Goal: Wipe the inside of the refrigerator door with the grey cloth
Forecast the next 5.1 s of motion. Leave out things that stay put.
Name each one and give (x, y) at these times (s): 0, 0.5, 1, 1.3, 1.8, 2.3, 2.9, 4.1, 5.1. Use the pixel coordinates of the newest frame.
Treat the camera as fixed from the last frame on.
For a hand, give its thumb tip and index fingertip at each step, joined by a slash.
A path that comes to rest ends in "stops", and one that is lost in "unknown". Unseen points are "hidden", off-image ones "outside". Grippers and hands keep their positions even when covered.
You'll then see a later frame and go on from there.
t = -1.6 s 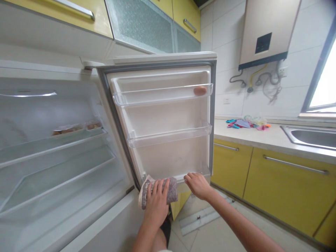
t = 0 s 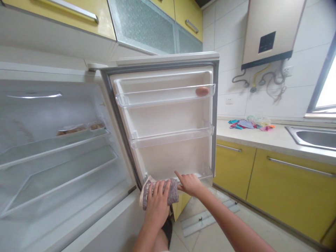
grey patterned cloth: (159, 193) (156, 194) (156, 191) (168, 190) (182, 189) (155, 194) (186, 192) (158, 193) (195, 192)
left hand: (167, 200)/(170, 181) (163, 203)/(168, 184) (153, 200)/(158, 186) (171, 196)/(173, 184) (186, 189)/(186, 179) (151, 199)/(158, 183) (201, 203)/(200, 183) (141, 197)/(146, 192) (139, 198)/(144, 192)
right hand: (176, 187)/(176, 173) (175, 191)/(175, 175) (196, 185)/(196, 179) (198, 183)/(193, 177) (200, 181)/(195, 175) (197, 181)/(195, 178) (199, 178)/(195, 177) (151, 199)/(153, 189) (191, 198)/(188, 187)

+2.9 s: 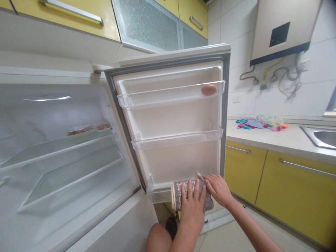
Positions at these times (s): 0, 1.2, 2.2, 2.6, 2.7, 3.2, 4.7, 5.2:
grey patterned cloth: (192, 195) (163, 194) (201, 194) (177, 194) (178, 194) (206, 186) (217, 182) (187, 196)
left hand: (207, 207)/(206, 186) (145, 197)/(150, 192) (144, 198)/(148, 192) (144, 197)/(148, 192) (145, 196)/(149, 191) (147, 195)/(150, 191) (150, 193)/(153, 190) (150, 193)/(153, 190)
right hand: (205, 181)/(200, 179) (156, 200)/(158, 190) (196, 201)/(193, 189) (169, 200)/(166, 190) (171, 200)/(167, 191) (204, 191)/(198, 184) (219, 176)/(217, 174) (190, 193)/(183, 192)

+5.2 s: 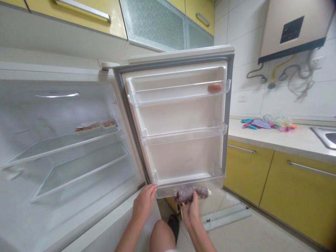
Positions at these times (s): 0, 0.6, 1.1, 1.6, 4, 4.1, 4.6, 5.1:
grey patterned cloth: (192, 194) (217, 189) (185, 194) (162, 203) (173, 182) (175, 181) (176, 188) (203, 181)
right hand: (194, 191)/(187, 189) (219, 188)/(218, 188) (188, 195)/(188, 194) (163, 201)/(162, 200) (166, 178)/(170, 176) (170, 178)/(171, 176) (178, 187)/(173, 188) (207, 183)/(204, 181)

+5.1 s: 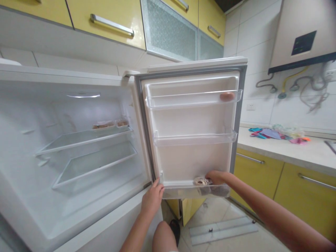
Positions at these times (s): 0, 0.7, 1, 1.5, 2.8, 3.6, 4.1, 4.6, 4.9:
grey patterned cloth: (209, 185) (176, 183) (180, 167) (219, 155) (210, 152) (185, 172) (211, 163) (211, 149) (183, 150)
left hand: (162, 189)/(164, 191) (167, 189)/(171, 189) stops
right hand: (213, 188)/(209, 185) (177, 183)/(176, 182) (185, 164)/(185, 160) (219, 156)/(227, 153) (204, 159)/(204, 151) (188, 183)/(190, 182) (213, 170)/(214, 170) (202, 152)/(204, 145) (177, 155)/(176, 147)

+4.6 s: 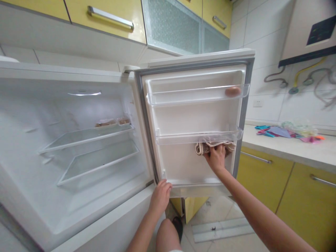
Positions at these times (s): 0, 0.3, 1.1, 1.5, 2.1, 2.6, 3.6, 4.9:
grey patterned cloth: (214, 148) (185, 149) (217, 156) (183, 167) (194, 174) (215, 161) (170, 167) (216, 135)
left hand: (169, 189)/(174, 190) (169, 189)/(173, 189) (167, 191)/(171, 191) (167, 191)/(171, 192) (166, 192)/(170, 193) (167, 191)/(172, 189) (166, 167)/(166, 161) (225, 143)/(211, 134)
right hand: (205, 151)/(208, 144) (180, 154)/(178, 146) (219, 161)/(218, 159) (186, 177)/(179, 175) (197, 181)/(196, 182) (214, 170)/(210, 165) (191, 163)/(184, 158) (240, 143)/(239, 125)

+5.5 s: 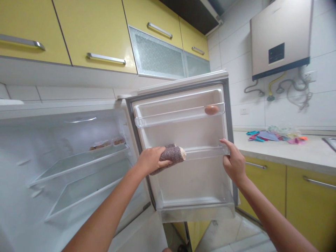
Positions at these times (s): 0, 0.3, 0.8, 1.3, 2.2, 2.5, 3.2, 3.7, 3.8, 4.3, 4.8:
grey patterned cloth: (166, 157) (188, 153) (212, 147) (211, 141) (160, 149) (136, 175) (204, 161) (217, 159) (212, 161) (154, 169) (165, 164)
left hand: (171, 162)/(165, 157) (194, 158)/(187, 152) (218, 143)/(212, 146) (216, 141)/(213, 139) (156, 153)/(154, 144) (124, 174)/(126, 172) (196, 157)/(204, 154) (210, 155)/(213, 152) (205, 156)/(207, 153) (152, 164)/(154, 161) (177, 175)/(175, 162)
right hand: (228, 156)/(221, 141) (228, 156)/(228, 140) (230, 155)/(237, 139) (227, 156)/(223, 143) (225, 156)/(221, 145) (224, 156)/(221, 146) (231, 155)/(221, 147) (235, 149)/(225, 145) (234, 150)/(224, 145) (233, 153)/(223, 147) (231, 157)/(223, 148)

